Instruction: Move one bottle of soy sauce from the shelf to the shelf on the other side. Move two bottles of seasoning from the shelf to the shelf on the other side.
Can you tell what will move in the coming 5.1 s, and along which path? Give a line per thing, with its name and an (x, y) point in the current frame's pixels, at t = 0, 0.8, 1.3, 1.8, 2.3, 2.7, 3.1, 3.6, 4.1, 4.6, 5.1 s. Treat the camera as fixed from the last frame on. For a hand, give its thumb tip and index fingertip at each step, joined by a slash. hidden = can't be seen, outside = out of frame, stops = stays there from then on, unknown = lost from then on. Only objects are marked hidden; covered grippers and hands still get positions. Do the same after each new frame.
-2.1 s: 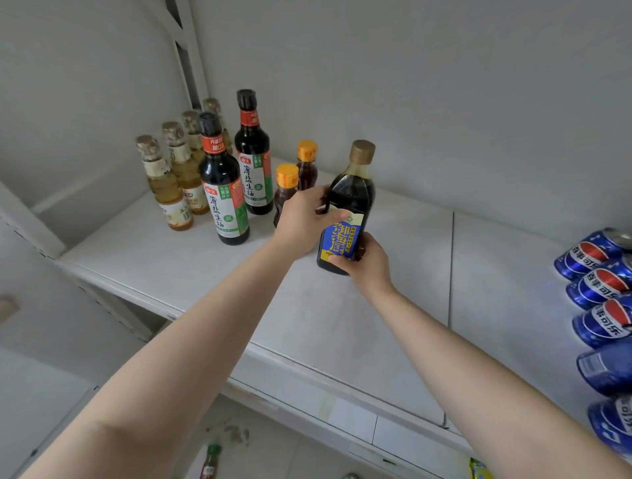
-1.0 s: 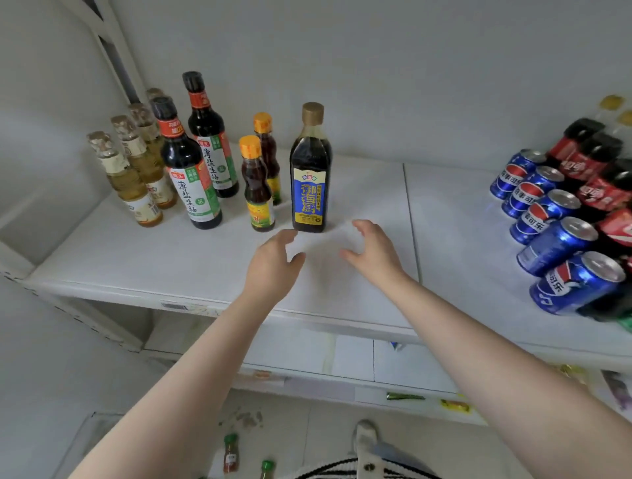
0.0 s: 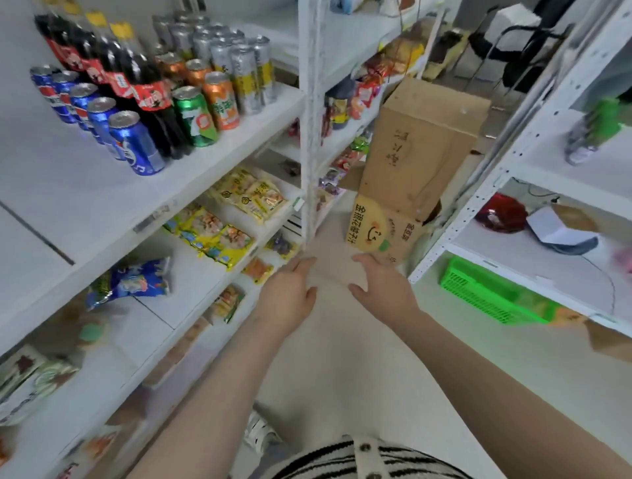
green-capped seasoning jar with white-blue label: (581, 148) (581, 148) (581, 148) (581, 148) (583, 144) (581, 144) (568, 149) (565, 149) (552, 182) (542, 261) (426, 373)
green-capped seasoning jar with white-blue label: hidden (608, 127) (608, 127) (608, 127) (608, 127) (608, 127) (608, 127) (606, 131) (618, 156) (577, 226) (461, 323)
left hand: (314, 283)/(314, 251) (594, 299)/(602, 274) (615, 215)/(614, 197) (621, 160)/(600, 144) (597, 155)/(578, 141) (598, 154)/(581, 146) (588, 150)/(566, 154) (584, 151)/(562, 156) (569, 186)/(549, 191) (544, 262)/(539, 266) (431, 365)/(421, 374)
right hand: (351, 280)/(353, 252) outside outside outside outside (626, 179)/(623, 166) (599, 153)/(606, 144) (585, 142)/(589, 144) (598, 172)/(592, 170) (558, 237)/(551, 240) (451, 334)/(442, 332)

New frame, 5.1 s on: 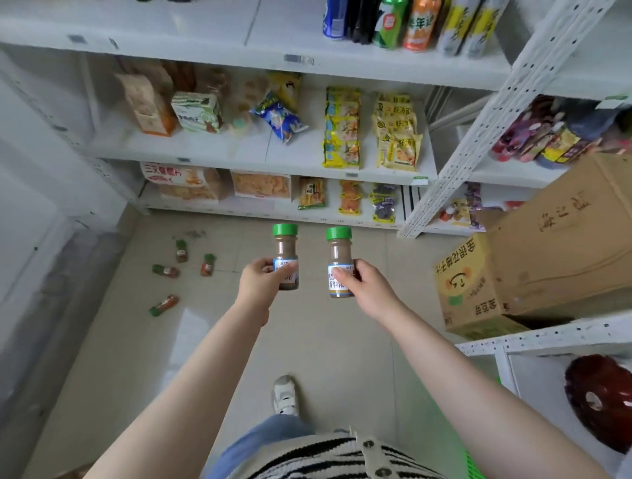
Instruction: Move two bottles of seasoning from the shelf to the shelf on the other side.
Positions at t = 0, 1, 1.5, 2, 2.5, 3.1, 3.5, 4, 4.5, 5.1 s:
green-capped seasoning jar with white-blue label: (285, 256) (176, 38) outside outside outside outside outside outside outside hidden
green-capped seasoning jar with white-blue label: (340, 261) (218, 37) outside outside outside outside outside outside outside hidden
left hand: (297, 265)/(290, 267) (187, 48)/(188, 57) outside outside outside outside outside outside outside (326, 94)/(346, 85)
right hand: (332, 269)/(334, 272) (221, 55)/(225, 65) outside/(224, 6) outside outside outside outside outside outside (345, 120)/(368, 114)

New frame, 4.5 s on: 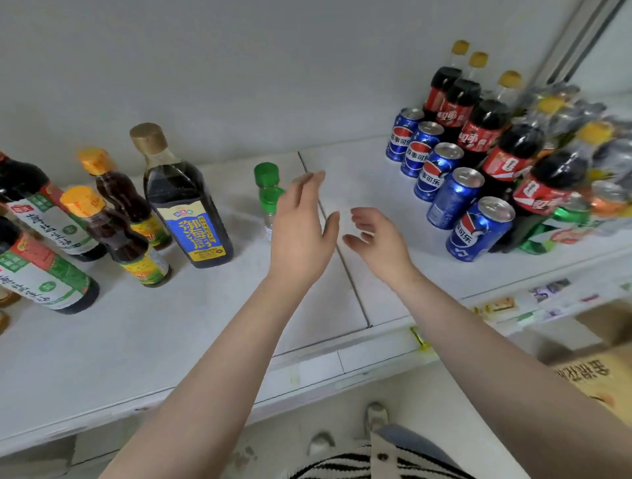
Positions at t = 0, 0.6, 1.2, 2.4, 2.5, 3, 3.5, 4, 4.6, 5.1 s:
left hand: (331, 214)/(319, 175) (598, 428)/(618, 398) outside outside outside outside outside outside outside outside
right hand: (343, 238)/(351, 214) outside outside outside outside outside outside outside outside outside

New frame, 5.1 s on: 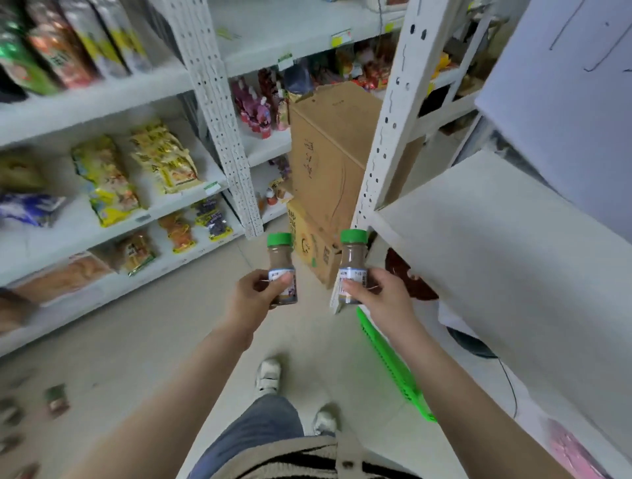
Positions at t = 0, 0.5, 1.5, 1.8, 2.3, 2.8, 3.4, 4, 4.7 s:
green-capped seasoning jar with white-blue label: (281, 268) (82, 331) outside outside outside outside outside outside outside
green-capped seasoning jar with white-blue label: (353, 267) (154, 309) outside outside outside outside outside outside outside
left hand: (289, 276)/(286, 283) (115, 332)/(120, 333) outside outside outside outside outside outside outside
right hand: (341, 283)/(346, 280) (160, 328)/(170, 320) outside outside outside outside outside outside outside

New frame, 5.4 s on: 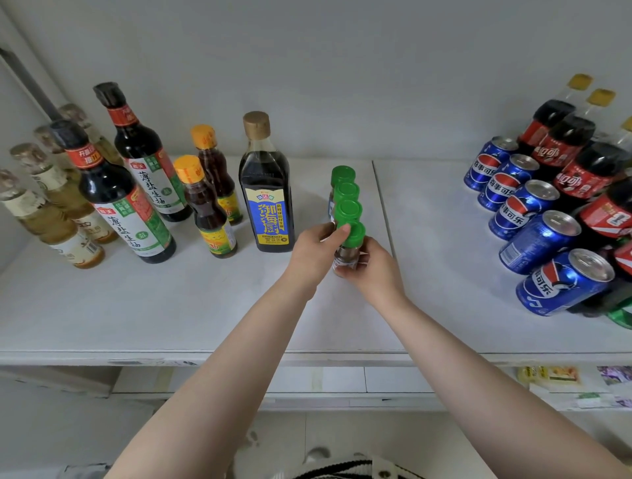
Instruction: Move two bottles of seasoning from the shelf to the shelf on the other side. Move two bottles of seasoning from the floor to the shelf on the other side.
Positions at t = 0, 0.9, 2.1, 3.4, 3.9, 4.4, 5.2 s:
left hand: (350, 226)/(355, 228) (336, 231)/(332, 232) outside outside outside outside outside
right hand: (336, 268)/(348, 243) (345, 281)/(366, 246) outside outside outside outside outside

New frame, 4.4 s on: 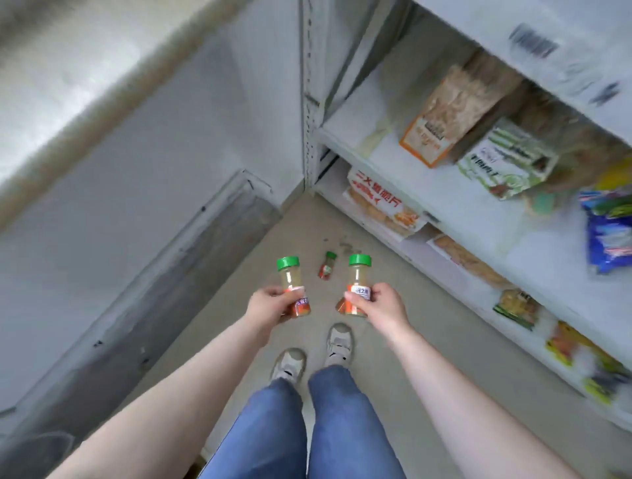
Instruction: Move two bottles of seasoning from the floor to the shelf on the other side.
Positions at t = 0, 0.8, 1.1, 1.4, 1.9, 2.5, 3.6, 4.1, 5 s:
green-capped seasoning jar with orange label: (293, 286) outside outside outside outside outside outside outside outside
green-capped seasoning jar with orange label: (358, 284) outside outside outside outside outside outside outside outside
left hand: (305, 292)/(297, 294) outside outside outside outside outside outside outside outside
right hand: (343, 294)/(358, 298) outside outside outside outside outside outside outside outside

